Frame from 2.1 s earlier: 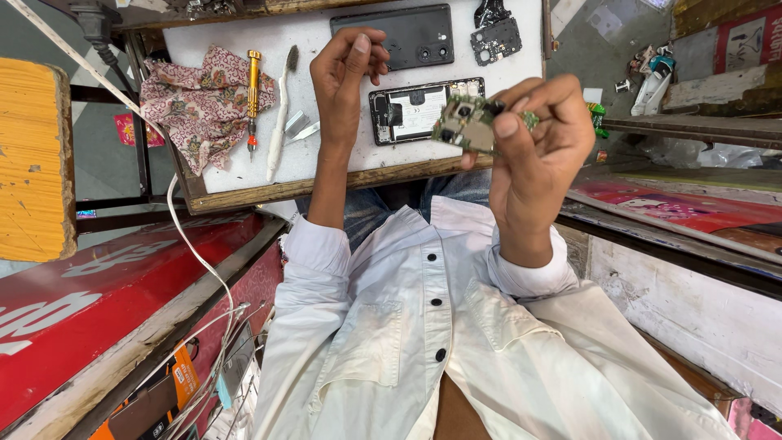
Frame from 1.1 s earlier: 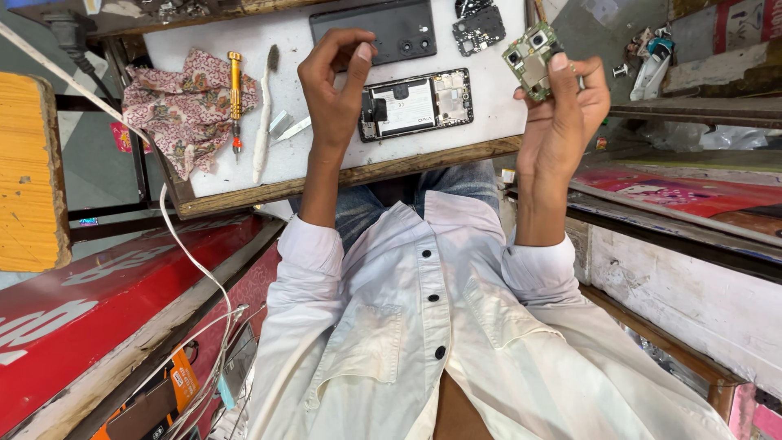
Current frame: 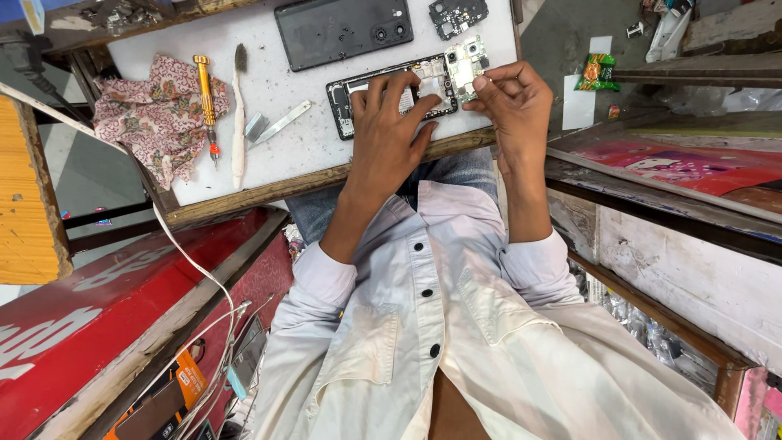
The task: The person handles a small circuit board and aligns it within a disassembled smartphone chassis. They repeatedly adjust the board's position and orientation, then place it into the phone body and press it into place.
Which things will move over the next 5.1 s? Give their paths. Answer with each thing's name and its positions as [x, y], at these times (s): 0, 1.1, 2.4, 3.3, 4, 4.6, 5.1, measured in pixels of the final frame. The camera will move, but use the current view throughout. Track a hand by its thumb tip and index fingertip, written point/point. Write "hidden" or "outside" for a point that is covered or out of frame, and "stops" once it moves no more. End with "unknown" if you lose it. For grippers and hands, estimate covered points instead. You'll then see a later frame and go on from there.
small green circuit board with cameras: [467, 68] [437, 85] [430, 86] stops
left hand: [434, 128]/[435, 103] [406, 135]/[411, 126] stops
right hand: [479, 78]/[486, 76] [451, 100]/[457, 96] [447, 98]/[451, 94] [441, 100]/[445, 98] [441, 101]/[444, 97] [444, 119]/[445, 92] [443, 111]/[449, 85]

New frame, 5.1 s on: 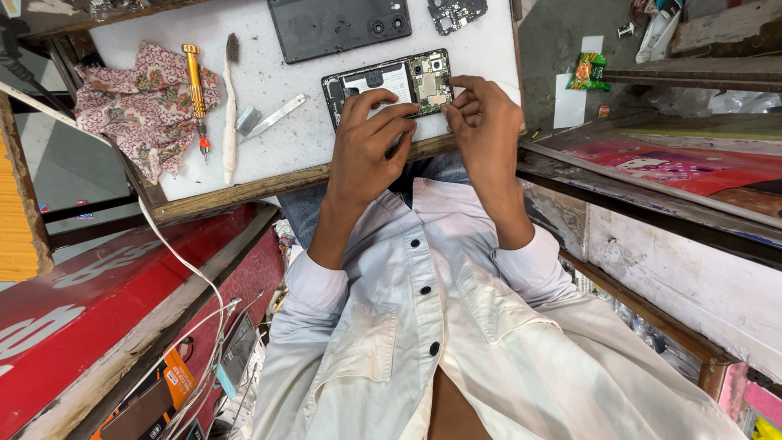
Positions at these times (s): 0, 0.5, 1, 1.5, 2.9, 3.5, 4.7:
left hand: [410, 131]/[411, 126] [429, 141]/[425, 112] [432, 149]/[433, 93] [441, 148]/[429, 92] [424, 120]/[419, 90] [427, 105]/[420, 66] [440, 107]/[440, 71]
right hand: [445, 108]/[452, 82] [451, 99]/[456, 79] [449, 99]/[453, 61] [452, 103]/[438, 76] [436, 95]/[435, 77] [440, 129]/[441, 105] [441, 134]/[441, 111]

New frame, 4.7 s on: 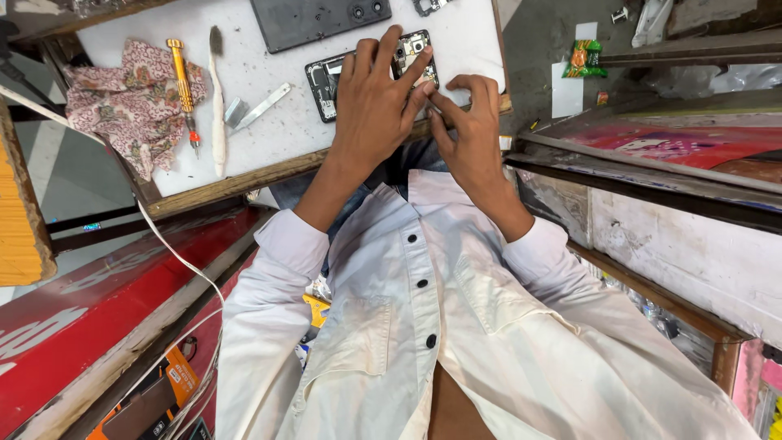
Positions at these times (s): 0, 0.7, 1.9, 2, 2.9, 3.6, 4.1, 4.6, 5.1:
small green circuit board with cameras: [415, 61] [416, 70] [356, 30] [359, 31] [360, 39] [361, 40] [361, 39] [360, 33] [364, 31]
left hand: [429, 87]/[428, 51] [382, 96]/[384, 72] [358, 63]/[345, 34] [354, 54]/[347, 35] [355, 25]/[352, 22] [348, 25]/[356, 19] [353, 21]/[356, 19] [319, 31]/[337, 13] [353, 58]/[336, 16]
right hand: [433, 116]/[431, 92] [430, 108]/[448, 63] [367, 20]/[382, 38] [375, 27]/[373, 30] [372, 39]/[374, 46] [375, 40]/[372, 37] [378, 39]/[374, 33] [373, 29]/[380, 44] [379, 28]/[379, 34]

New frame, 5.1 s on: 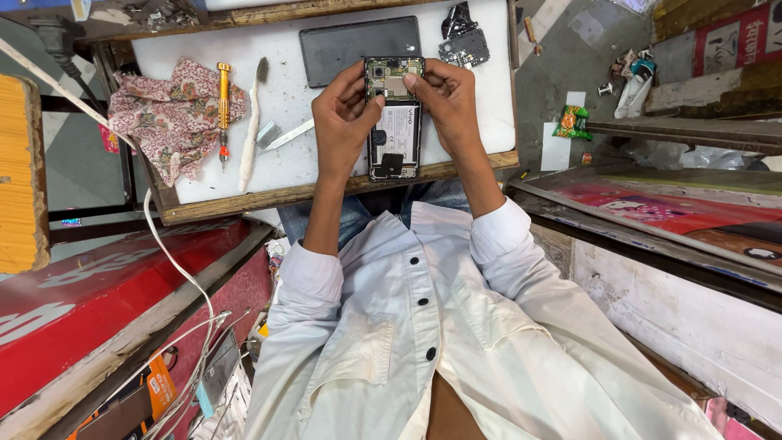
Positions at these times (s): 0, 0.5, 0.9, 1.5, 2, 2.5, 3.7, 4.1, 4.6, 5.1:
small green circuit board with cameras: [393, 78] [394, 79] [394, 78] [394, 79] [391, 78] [394, 76] [395, 81] [394, 82] [378, 68] [380, 68]
left hand: [380, 99]/[370, 62] [376, 101]/[369, 61] [377, 98]/[371, 66] [374, 78]/[378, 68] [381, 71]/[380, 65] [367, 71]/[377, 70] [371, 73]/[378, 67] [369, 73]/[377, 66] [354, 65]/[357, 53] [376, 83]/[373, 58]
right hand: [407, 78]/[406, 83] [406, 78]/[405, 78] [406, 78]/[403, 78] [407, 79]/[403, 70] [405, 79]/[401, 70] [398, 74]/[397, 77] [390, 76]/[391, 81] [393, 70]/[391, 79] [402, 93]/[393, 67] [392, 111]/[393, 61]

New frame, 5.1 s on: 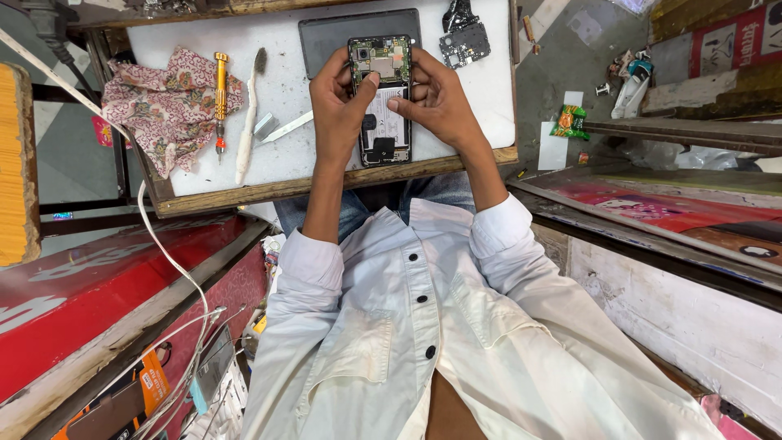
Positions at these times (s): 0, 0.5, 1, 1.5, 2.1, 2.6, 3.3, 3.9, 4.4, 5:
left hand: [376, 76]/[373, 50] [380, 76]/[371, 49] [381, 76]/[371, 48] [390, 79]/[372, 50] stops
right hand: [391, 105]/[393, 54] [389, 105]/[390, 61] [389, 105]/[392, 59] [390, 105]/[392, 60] [389, 110]/[389, 56] [389, 111]/[388, 60] [390, 98]/[386, 66] [395, 96]/[387, 72] [393, 98]/[386, 75] [394, 98]/[388, 68]

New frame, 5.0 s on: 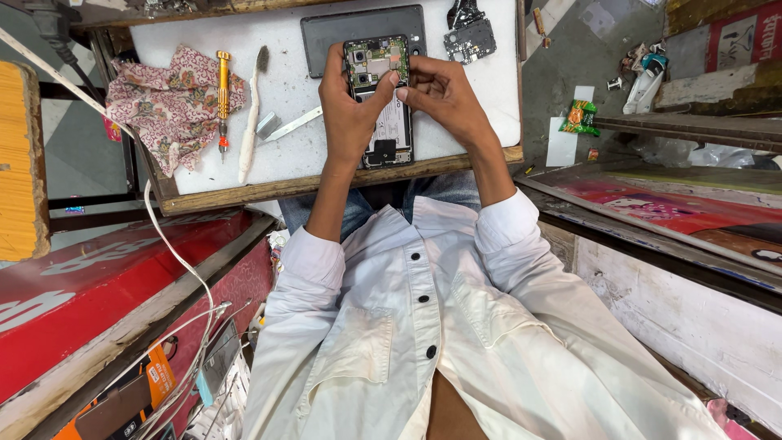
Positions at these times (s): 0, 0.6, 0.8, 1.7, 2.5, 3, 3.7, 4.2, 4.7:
small green circuit board with cameras: [376, 64] [376, 64] [375, 64] [372, 63] [372, 62] [373, 64] [375, 64] [375, 61] [394, 46]
left hand: [396, 73]/[373, 53] [394, 78]/[369, 47] [392, 77]/[365, 44] [390, 79]/[365, 43] [382, 80]/[363, 43] [389, 81]/[364, 45] [388, 85]/[365, 39] [383, 83]/[353, 26] [389, 76]/[368, 29]
right hand: [398, 95]/[392, 65] [398, 94]/[391, 67] [398, 94]/[392, 68] [405, 79]/[389, 63] [400, 90]/[389, 64] [403, 95]/[390, 70] [403, 95]/[392, 66] [404, 86]/[401, 62] [420, 77]/[418, 61]

